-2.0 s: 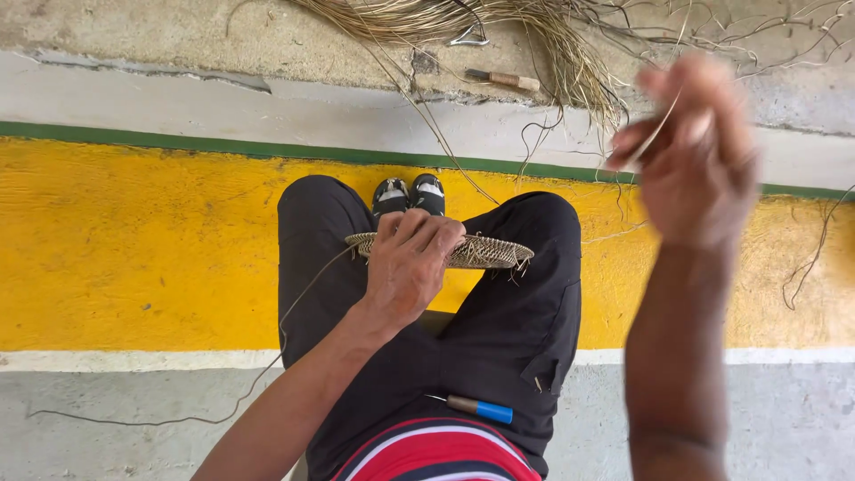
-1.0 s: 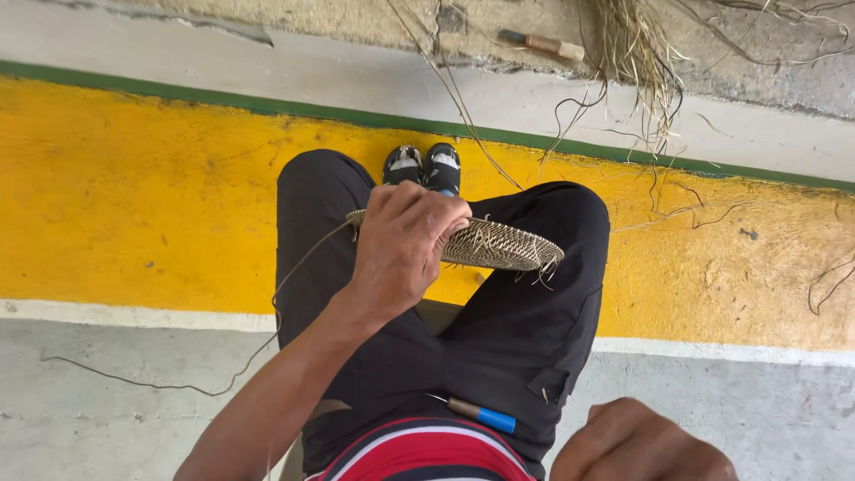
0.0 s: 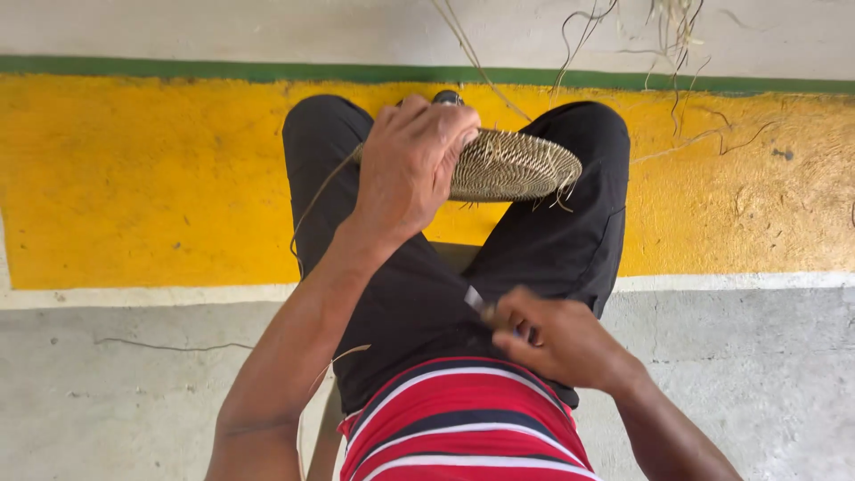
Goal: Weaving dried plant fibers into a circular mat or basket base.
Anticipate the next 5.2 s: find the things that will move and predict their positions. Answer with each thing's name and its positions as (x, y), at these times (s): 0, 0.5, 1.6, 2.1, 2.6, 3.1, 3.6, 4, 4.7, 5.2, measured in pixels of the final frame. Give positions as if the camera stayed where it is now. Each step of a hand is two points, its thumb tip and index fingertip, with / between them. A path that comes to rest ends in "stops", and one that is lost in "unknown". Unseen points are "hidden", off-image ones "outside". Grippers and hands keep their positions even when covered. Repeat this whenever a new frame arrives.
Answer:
round woven fiber mat: (470, 164) (471, 161) (461, 161) (454, 157) (450, 163) (449, 167) (445, 167) stops
blue-handled awl: (505, 321) (518, 214) (505, 343) stops
pale fiber strand: (329, 366) (329, 366) (329, 366) (632, 103) (636, 89) (600, 72) (591, 65) (596, 93) (583, 88) (565, 89)
long dark fiber strand: (294, 287) (293, 286) (272, 309) (260, 308) (255, 315) (253, 321) (245, 326) (276, 227) (107, 323) (214, 282)
left hand: (472, 135)/(470, 123) (470, 148)/(476, 123) (458, 147)/(471, 126) (449, 146)/(467, 117) (458, 144)/(466, 121) (459, 147)/(466, 122) (460, 144)/(463, 123) (474, 124)/(461, 110) (481, 139)/(474, 138) (479, 134)/(473, 125)
right hand: (501, 334)/(500, 303) (512, 215)/(519, 174) (624, 431)/(617, 412) (558, 185)/(568, 172) (508, 163)/(530, 159) (490, 156)/(509, 151) (488, 153)/(500, 145) (486, 156)/(499, 148) (484, 159)/(491, 149) (490, 156)/(498, 149)

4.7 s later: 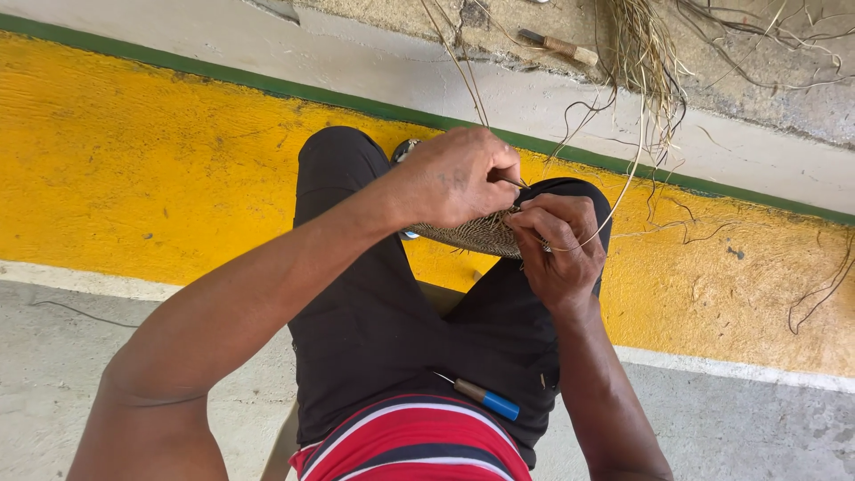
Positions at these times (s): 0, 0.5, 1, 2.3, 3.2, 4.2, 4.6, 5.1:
round woven fiber mat: (468, 224) (467, 222) (472, 226) (476, 225) stops
pale fiber strand: (625, 187) (613, 187) (604, 188) (640, 210) (596, 276) (538, 133) hidden hidden
long dark fiber strand: (94, 315) (222, 291) (223, 300) (237, 261) (224, 252) (241, 252) (244, 254) (236, 253)
left hand: (508, 201)/(500, 198) (511, 199)/(507, 189) (505, 211)/(505, 200) (487, 218)/(495, 200) (489, 227)/(498, 204) (514, 207)/(515, 189) (514, 211)/(516, 195) (509, 211)/(511, 198)
right hand: (507, 220)/(519, 214) (513, 219)/(527, 216) (511, 231)/(528, 217) (525, 218)/(532, 200) (519, 183)/(519, 185) outside unknown

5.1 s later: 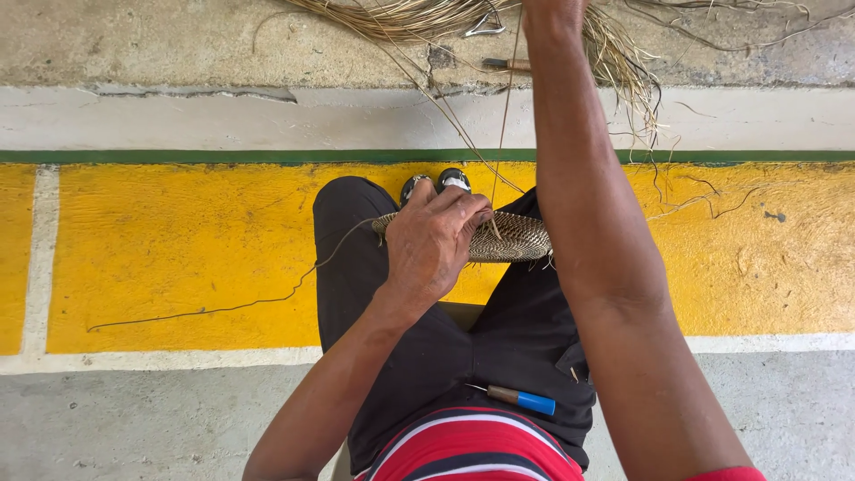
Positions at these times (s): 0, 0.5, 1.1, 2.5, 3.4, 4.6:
round woven fiber mat: (465, 235) (464, 235) (461, 237) (462, 243) (481, 250) (459, 247)
pale fiber strand: hidden hidden (586, 164) (514, 310) (478, 149) (528, 119)
long dark fiber strand: (261, 301) (249, 309) (249, 312) (249, 303) (300, 319) (242, 327)
left hand: (486, 218)/(485, 206) (481, 219)/(488, 202) (488, 221)/(487, 192) (465, 238)/(489, 216) (477, 237)/(496, 224) (462, 225)/(477, 204)

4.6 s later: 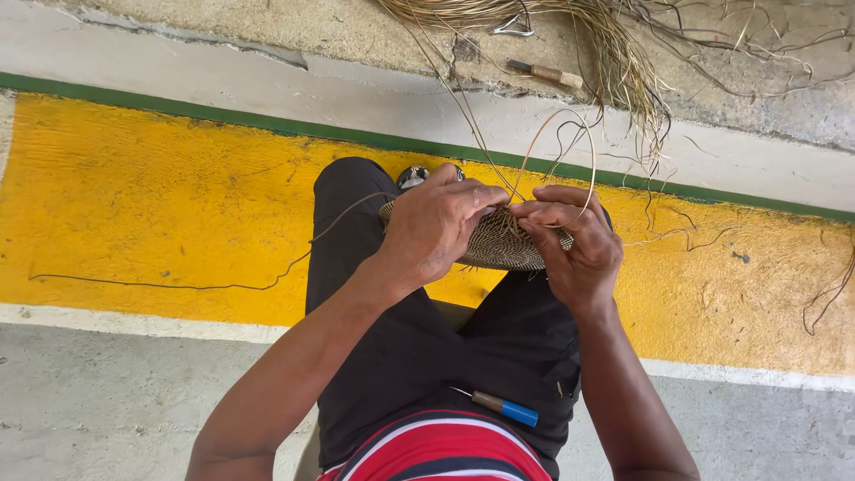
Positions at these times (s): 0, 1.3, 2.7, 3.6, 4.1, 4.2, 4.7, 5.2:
round woven fiber mat: (477, 234) (494, 240) (486, 248) stops
pale fiber strand: (572, 112) (507, 186) (502, 170) (503, 171) (503, 173) (501, 174) (499, 184) (493, 201)
long dark fiber strand: (240, 286) (271, 278) (295, 241) (314, 332) (319, 337) (318, 336) (318, 326) (339, 332)
left hand: (483, 212)/(502, 192) (492, 225)/(513, 209) (473, 231)/(491, 218) (471, 236)/(484, 219) (475, 241)/(487, 224) (474, 241)/(488, 225) (487, 240)/(496, 232) (496, 252)/(509, 237)
right hand: (524, 220)/(534, 218) (515, 136)/(504, 149) (521, 256)/(524, 238) (517, 259)/(523, 242) (517, 258)/(522, 243) (517, 259)/(522, 243) (523, 261)/(527, 247) (513, 262)/(523, 245)

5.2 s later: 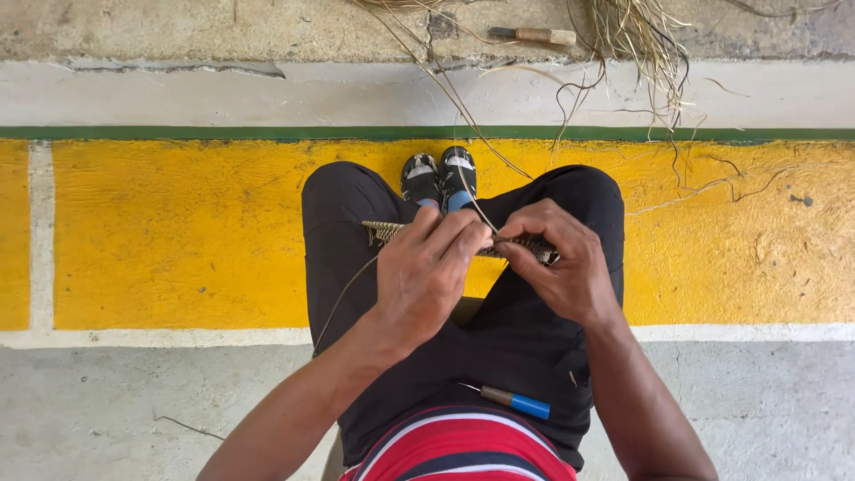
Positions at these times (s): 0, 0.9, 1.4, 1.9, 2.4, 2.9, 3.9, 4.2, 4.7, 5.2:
round woven fiber mat: (462, 243) (451, 233) (454, 233) (450, 235) (451, 234) (475, 236) (482, 228) (469, 236) (460, 236) (453, 236)
pale fiber strand: (468, 190) (558, 176) (587, 197) (584, 117) (576, 181) (527, 281) (495, 122) (534, 182) (541, 143) (542, 171)
long dark fiber strand: (318, 342) (306, 328) (318, 303) (320, 300) (316, 301) (331, 308) (345, 301) (336, 295) (167, 428) (163, 427)
left hand: (475, 243)/(483, 227) (485, 229)/(483, 214) (485, 206)/(495, 197) (483, 204)/(497, 192) (481, 207)/(497, 189) (486, 221)/(510, 211) (490, 213)/(507, 202) (481, 204)/(486, 187) (472, 211)/(489, 195) (474, 214)/(491, 194)
right hand: (501, 250)/(509, 231) (513, 169)/(515, 174) (813, 204)/(817, 190) (521, 219)/(535, 218) (500, 214)/(507, 207) (502, 186)/(494, 184) outside (767, 29)/(725, 50) (503, 240)/(509, 231) (492, 228)/(497, 218)

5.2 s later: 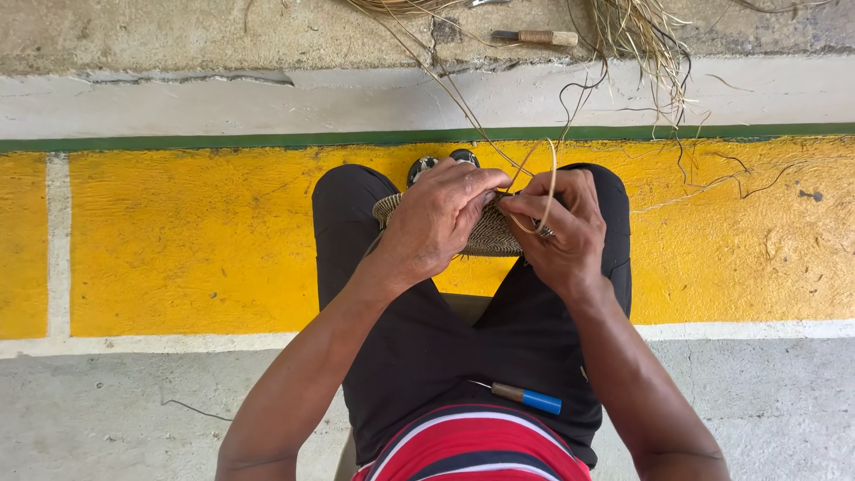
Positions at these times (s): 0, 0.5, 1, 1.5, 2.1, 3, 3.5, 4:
round woven fiber mat: (466, 223) (490, 225) (512, 222) (514, 222) (493, 229) (480, 230) stops
pale fiber strand: (552, 154) (534, 284) (499, 179) (506, 140) (499, 186) (496, 167) (482, 148) (566, 221)
long dark fiber strand: (200, 412) (355, 299) (389, 276) (391, 286) (361, 309) (346, 309) (351, 305) (345, 302)
left hand: (486, 200)/(502, 179) (487, 226)/(516, 209) (500, 220)/(528, 203) (503, 213)/(525, 201) (490, 249)/(505, 229) (490, 230)/(501, 208) (488, 228)/(493, 210) (488, 224)/(489, 208)
right hand: (504, 214)/(508, 202) (502, 211)/(487, 204) (532, 113)/(516, 110) (512, 3)/(503, 16) (535, 208)/(523, 201) (508, 259)/(508, 257) (507, 187)/(498, 169) (513, 157)/(513, 157)

